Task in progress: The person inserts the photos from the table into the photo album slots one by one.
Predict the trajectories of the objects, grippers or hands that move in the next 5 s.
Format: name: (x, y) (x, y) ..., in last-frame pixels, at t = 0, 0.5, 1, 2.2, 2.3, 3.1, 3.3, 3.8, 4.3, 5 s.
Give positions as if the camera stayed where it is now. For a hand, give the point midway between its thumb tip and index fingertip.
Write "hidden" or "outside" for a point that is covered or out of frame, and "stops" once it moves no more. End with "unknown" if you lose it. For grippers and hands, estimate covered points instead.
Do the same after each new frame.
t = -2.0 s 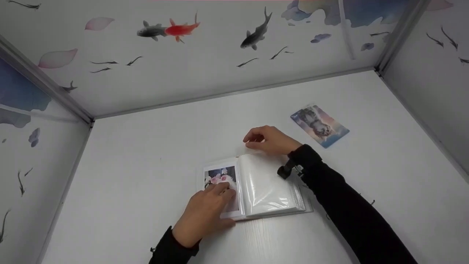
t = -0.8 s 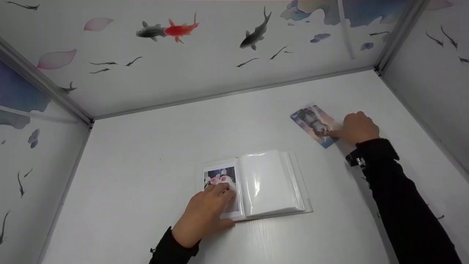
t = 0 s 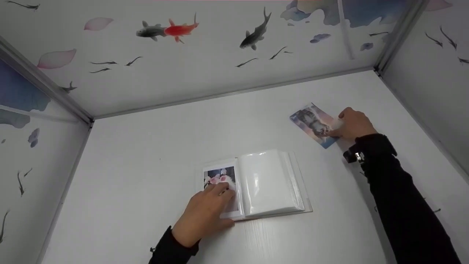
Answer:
kitten photo: (318, 125) (317, 125) (317, 125) (316, 124) (316, 124) (313, 126) (313, 126) (313, 125) (312, 118) (315, 120)
blue photo of orange animal: hidden hidden hidden hidden hidden hidden hidden hidden (312, 129) (308, 118)
right hand: (335, 127) (333, 128) (332, 127) (330, 126) (329, 126) (326, 134) (323, 139) (323, 140) (327, 129) (336, 115)

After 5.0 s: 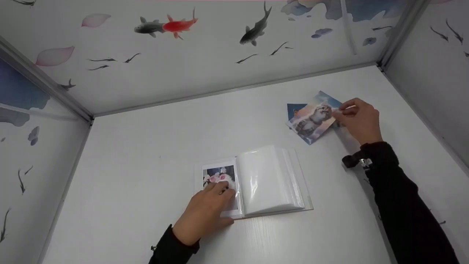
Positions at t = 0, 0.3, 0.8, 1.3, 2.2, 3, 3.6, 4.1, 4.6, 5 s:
kitten photo: (317, 117) (319, 115) (324, 112) (321, 119) (311, 109) (307, 109) (297, 112) (285, 115) (274, 119) (272, 118)
left hand: (237, 207) (237, 207) (237, 207) (237, 208) (254, 196) (269, 192) (268, 190) (268, 191) (267, 189) (277, 185)
right hand: (338, 112) (341, 109) (342, 109) (333, 116) (322, 108) (314, 118) (305, 124) (293, 127) (283, 133) (282, 131)

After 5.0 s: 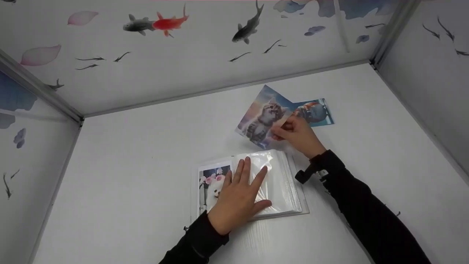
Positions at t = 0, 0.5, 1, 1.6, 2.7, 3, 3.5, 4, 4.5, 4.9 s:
kitten photo: (265, 117) (263, 119) (263, 121) (261, 127) (260, 129) (258, 129) stops

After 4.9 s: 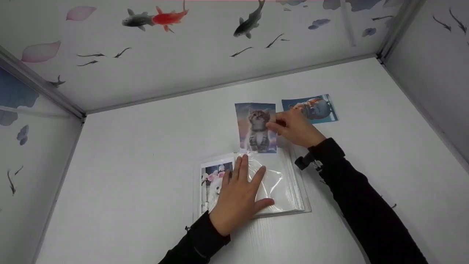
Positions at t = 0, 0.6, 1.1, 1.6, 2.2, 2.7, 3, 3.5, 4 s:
kitten photo: (256, 128) (255, 126) (254, 130) (252, 131) (249, 132) (252, 135) (254, 137) (255, 139) (256, 144)
left hand: (271, 185) (272, 185) (275, 205) (271, 198) (276, 198) stops
right hand: (274, 130) (272, 129) (271, 131) (267, 131) (267, 133) (269, 136) (270, 138) (269, 132) (268, 129)

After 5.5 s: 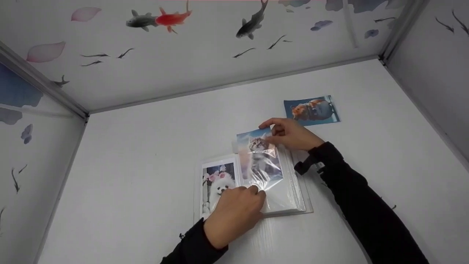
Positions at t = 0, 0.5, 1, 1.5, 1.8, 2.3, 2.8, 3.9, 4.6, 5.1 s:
kitten photo: (259, 156) (260, 160) (260, 163) (261, 168) (262, 169) (262, 172) (262, 175) (262, 179) stops
right hand: (266, 136) (265, 138) (266, 138) (266, 141) (265, 142) (265, 145) (266, 147) (264, 151) stops

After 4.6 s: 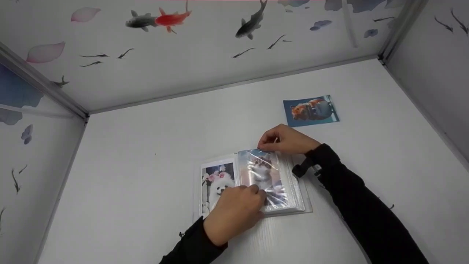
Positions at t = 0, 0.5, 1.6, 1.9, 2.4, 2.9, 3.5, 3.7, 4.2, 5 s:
kitten photo: (262, 178) (262, 180) (262, 177) (262, 177) (261, 175) (255, 171) hidden hidden hidden hidden
left hand: (262, 205) (263, 205) (265, 205) (276, 202) (279, 197) (268, 190) (227, 195) (218, 198) (207, 208) (206, 208)
right hand: (263, 150) (264, 152) (262, 148) (263, 146) (262, 143) (270, 130) stops

